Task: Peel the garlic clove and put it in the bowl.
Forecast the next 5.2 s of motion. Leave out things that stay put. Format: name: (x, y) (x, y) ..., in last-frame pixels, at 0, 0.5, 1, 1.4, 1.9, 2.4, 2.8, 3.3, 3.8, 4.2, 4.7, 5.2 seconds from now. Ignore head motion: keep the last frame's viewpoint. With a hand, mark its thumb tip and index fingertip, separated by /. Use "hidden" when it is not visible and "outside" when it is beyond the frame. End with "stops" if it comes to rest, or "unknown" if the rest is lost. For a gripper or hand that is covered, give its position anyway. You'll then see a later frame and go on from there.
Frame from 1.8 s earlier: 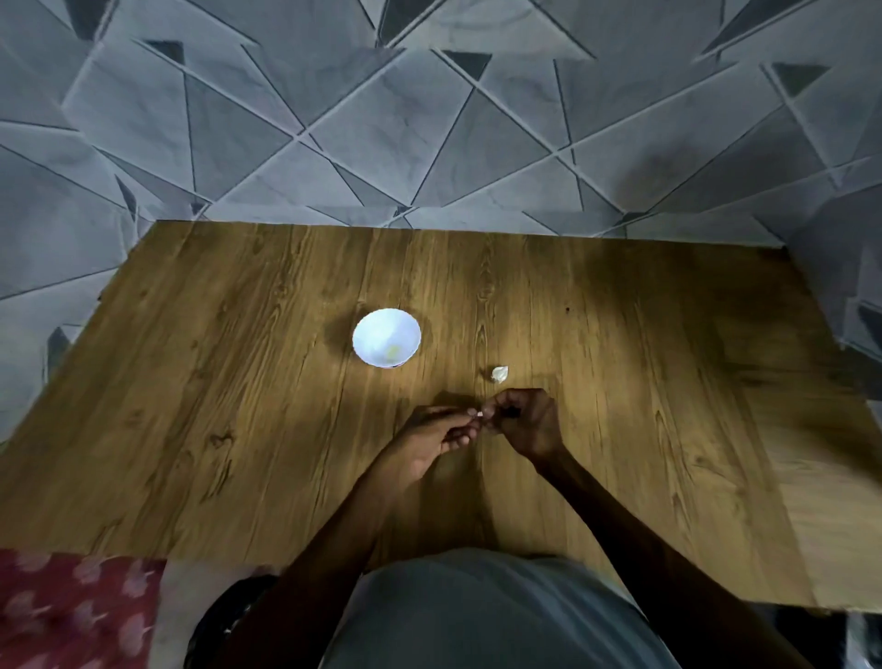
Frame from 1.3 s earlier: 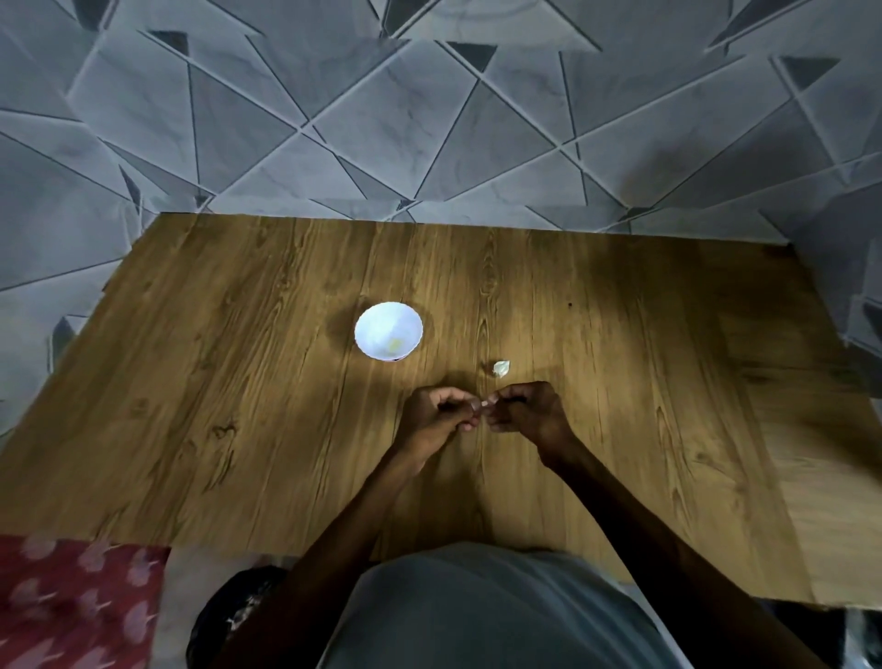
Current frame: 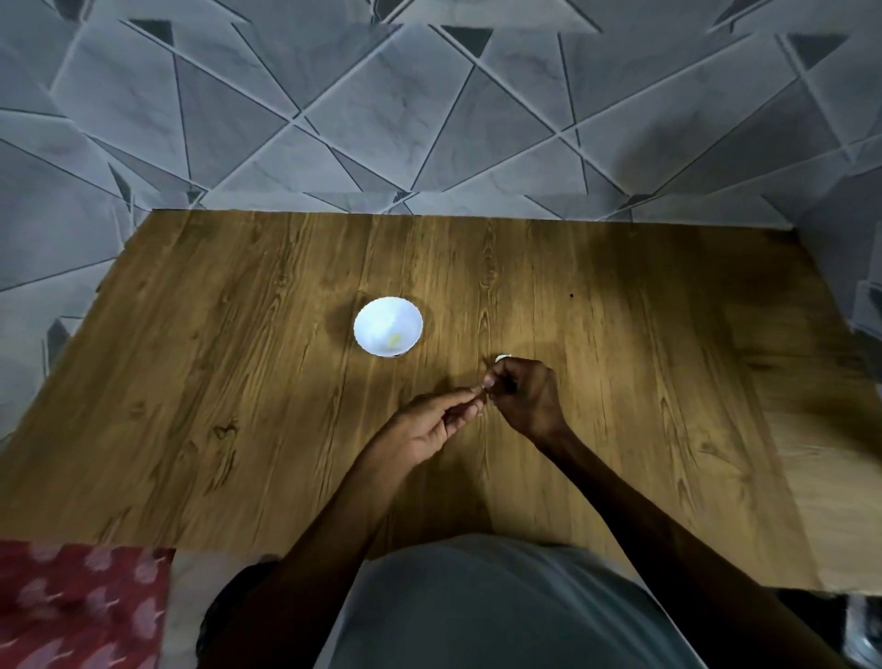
small garlic clove: (484, 388) (482, 394) (475, 393) (475, 391) (476, 387) (478, 389) (471, 381) (463, 378) (473, 388) stops
left hand: (476, 395)/(483, 394) (476, 401)/(479, 399) (466, 395)/(468, 387) (470, 391)/(471, 389) (472, 396)/(474, 399) (474, 390)/(483, 396) (467, 381)/(473, 388) (462, 379)/(468, 386) (475, 398)/(470, 392) (472, 391)/(472, 387) (466, 393)/(470, 391) (467, 388)/(466, 392)
right hand: (490, 381)/(487, 386) (488, 393)/(482, 392) (493, 399)/(490, 401) (485, 390)/(482, 388) (478, 385)/(476, 373) (491, 400)/(485, 375) (480, 378)/(481, 368) (483, 378)/(484, 363) (487, 383)/(484, 369) (488, 382)/(482, 371) (483, 391)/(475, 379) (478, 385)/(471, 385)

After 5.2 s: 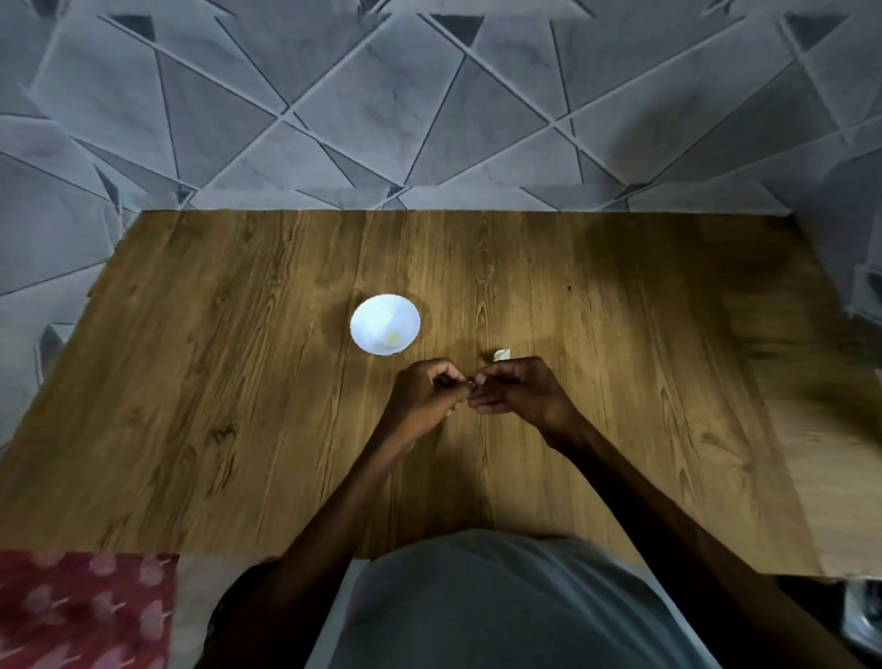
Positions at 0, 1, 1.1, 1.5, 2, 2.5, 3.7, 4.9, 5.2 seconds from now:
left hand: (467, 385)/(465, 390) (474, 381)/(472, 383) (475, 379)/(473, 384) (469, 379)/(476, 388) (469, 379)/(479, 388) (469, 381)/(477, 382) (464, 367)/(471, 375) (459, 370)/(466, 372) (462, 375)/(469, 378)

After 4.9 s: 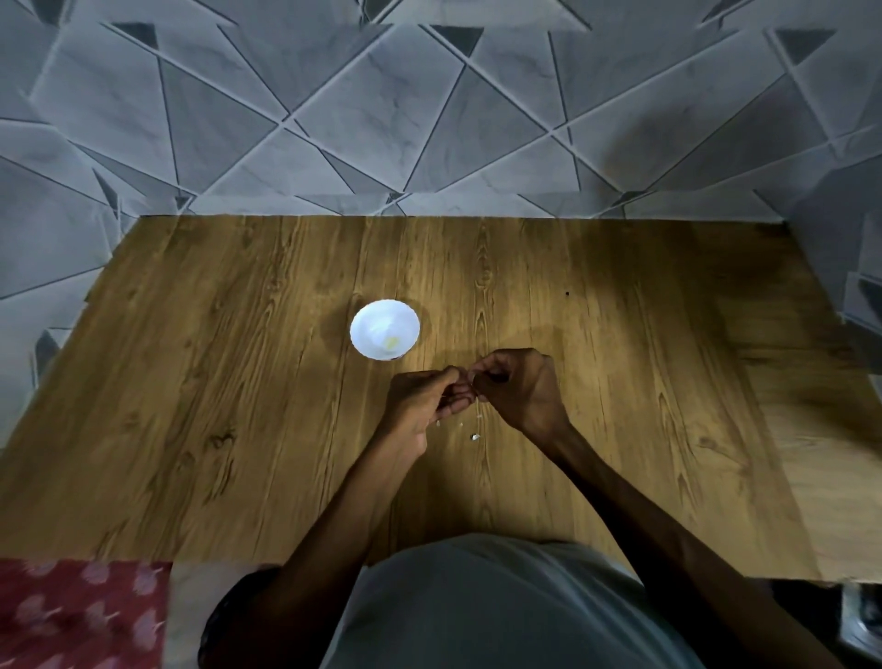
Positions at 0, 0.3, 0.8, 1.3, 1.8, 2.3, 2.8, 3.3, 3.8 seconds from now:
right hand: (476, 372)/(471, 372) (482, 380)/(474, 384) (486, 385)/(481, 391) (484, 388)/(472, 383) (465, 374)/(462, 377) (465, 378)/(460, 385) (469, 376)/(464, 384) (468, 375)/(463, 377) (479, 383)/(470, 375)

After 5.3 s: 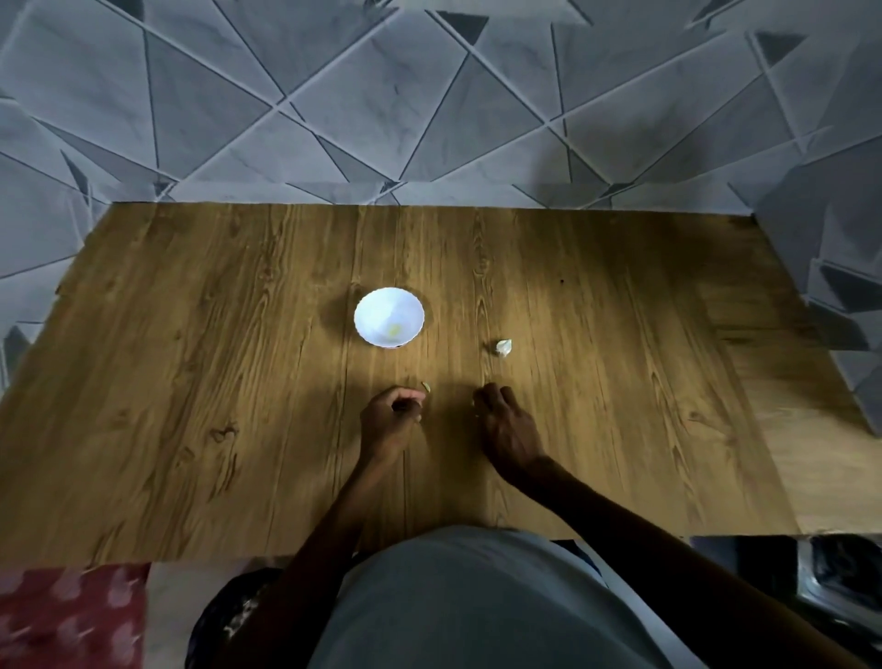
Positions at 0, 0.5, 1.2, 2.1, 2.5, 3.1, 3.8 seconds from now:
garlic skin scraps: hidden hidden (449, 416) (385, 427) (371, 428) (419, 443) (393, 472)
left hand: (416, 403)/(424, 399) (427, 413)/(436, 408) (446, 397)/(449, 395) (382, 405)/(401, 393) (369, 407)/(387, 394) (414, 418)/(428, 413) (391, 444)/(411, 433)
right hand: (479, 416)/(478, 395) (485, 427)/(478, 426) (458, 412)/(444, 409) (467, 389)/(454, 383) (443, 393)/(439, 394) (430, 442)/(437, 444) (490, 422)/(479, 411)

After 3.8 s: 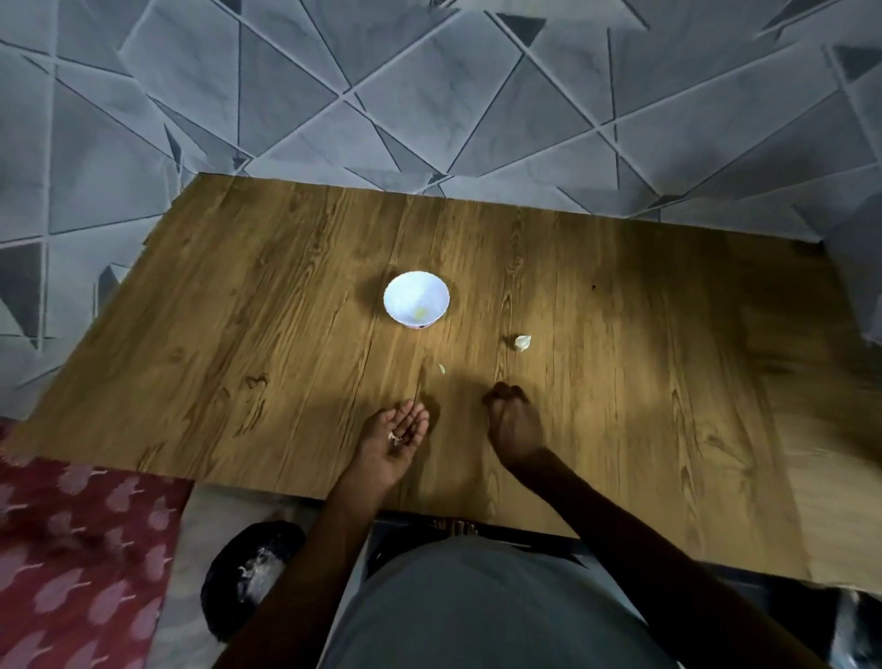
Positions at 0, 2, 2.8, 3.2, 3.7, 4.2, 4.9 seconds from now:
left hand: (398, 414)/(418, 407) (174, 632)/(198, 609) (257, 479)/(271, 470) (421, 389)/(428, 383) (437, 368)/(439, 350) (414, 304)/(416, 309) (502, 361)/(505, 350)
right hand: (495, 410)/(487, 399) (215, 600)/(224, 600) (308, 469)/(294, 460) (484, 387)/(475, 378) (487, 355)/(482, 353) (502, 328)/(492, 321) (512, 349)/(518, 351)

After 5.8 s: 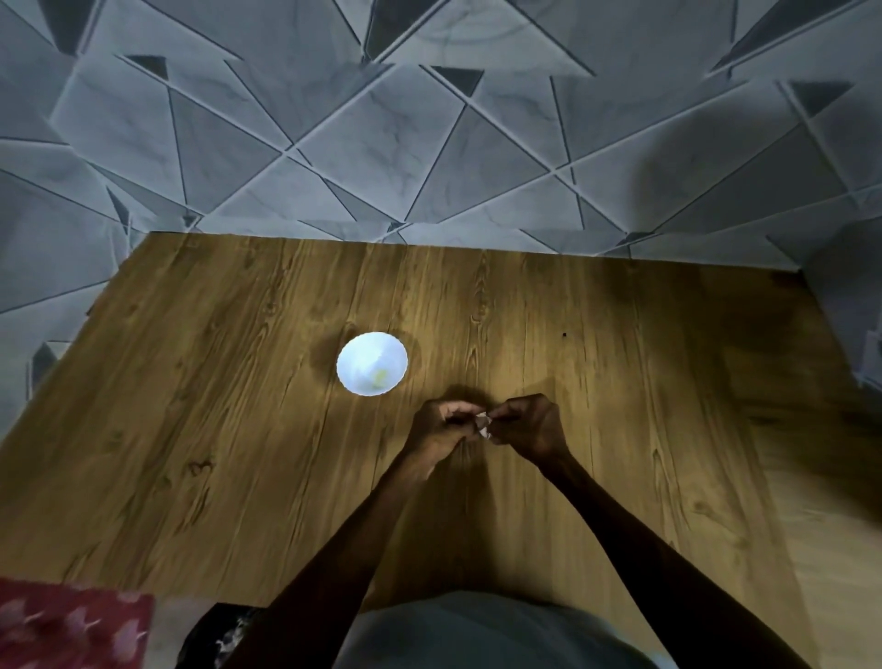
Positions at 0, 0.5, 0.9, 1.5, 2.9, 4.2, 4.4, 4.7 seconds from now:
partial white garlic bulb: (482, 423) (485, 415) (482, 395) hidden (476, 402) stops
small unpeeled garlic clove: hidden hidden (500, 406) (499, 405) hidden (474, 468) stops
left hand: (485, 426)/(484, 412) (486, 415)/(486, 404) (487, 395)/(488, 383) (492, 408)/(494, 401) (448, 467)/(446, 451) (466, 469)/(469, 467) (464, 468)/(470, 471) (463, 469)/(466, 475)
right hand: (481, 425)/(487, 420) (488, 419)/(493, 411) (506, 409)/(503, 407) (502, 405)/(502, 403) (499, 458)/(496, 459) (479, 468)/(478, 466) (480, 465)/(472, 465) (487, 464)/(472, 464)

